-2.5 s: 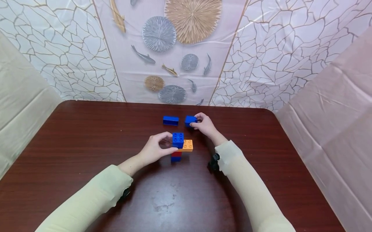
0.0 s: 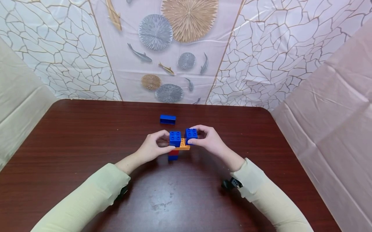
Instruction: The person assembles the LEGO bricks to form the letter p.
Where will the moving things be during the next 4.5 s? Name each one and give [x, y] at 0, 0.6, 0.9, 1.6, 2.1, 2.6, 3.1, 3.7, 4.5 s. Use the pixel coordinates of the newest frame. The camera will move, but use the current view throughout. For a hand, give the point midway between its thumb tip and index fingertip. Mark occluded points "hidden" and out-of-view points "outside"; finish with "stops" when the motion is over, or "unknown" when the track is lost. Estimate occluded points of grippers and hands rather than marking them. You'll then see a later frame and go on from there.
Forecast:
blue, red and orange LEGO stack: [176, 148] [176, 147] [176, 147] [176, 147] [175, 147] [175, 148] [175, 148] [162, 146] [161, 145]
square blue LEGO brick: [191, 136] [190, 138] [191, 138] [192, 138] [192, 138] [191, 138] [191, 140] [178, 137] [177, 137]
left hand: [177, 143] [177, 143] [177, 143] [177, 144] [178, 143] [178, 144] [178, 144] [165, 141] [164, 140]
right hand: [191, 135] [191, 138] [191, 138] [192, 138] [191, 136] [190, 137] [194, 117] [182, 113] [176, 118]

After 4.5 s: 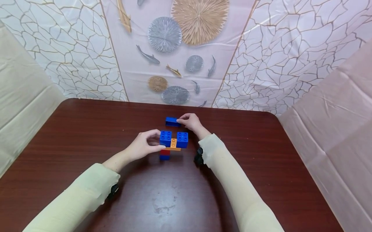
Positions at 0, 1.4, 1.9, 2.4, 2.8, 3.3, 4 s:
blue, red and orange LEGO stack: [166, 148] [173, 145] [178, 143] [181, 141] stops
square blue LEGO brick: [183, 140] [189, 137] [194, 135] [197, 135] stops
long blue LEGO brick: [173, 122] [194, 110] [192, 114] [190, 121] [190, 125] stops
left hand: [170, 142] [176, 141] [181, 138] [185, 136] stops
right hand: [182, 120] [198, 110] [197, 113] [195, 120] [194, 124] [192, 124] [185, 125]

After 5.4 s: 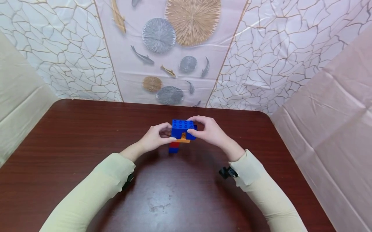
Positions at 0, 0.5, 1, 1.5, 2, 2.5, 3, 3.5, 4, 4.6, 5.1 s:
blue, red and orange LEGO stack: [176, 140] [176, 141] [176, 141] [177, 141] [177, 140] [178, 134] [182, 129] [180, 130] [177, 135] stops
square blue LEGO brick: [191, 135] [191, 136] [191, 137] [192, 135] [192, 135] [194, 127] [197, 119] [194, 122] [189, 127] [187, 128] [187, 130]
long blue LEGO brick: [183, 125] [183, 125] [183, 126] [183, 125] [183, 126] [186, 115] [187, 109] [185, 112] [181, 119] [179, 121] [179, 123]
left hand: [179, 135] [179, 135] [180, 137] [179, 138] [180, 140] [180, 140] [183, 140] [180, 142] [177, 147] stops
right hand: [190, 126] [181, 125] [181, 126] [191, 127] [191, 126] [197, 117] [198, 109] [196, 114] [193, 121] [190, 123] [190, 124]

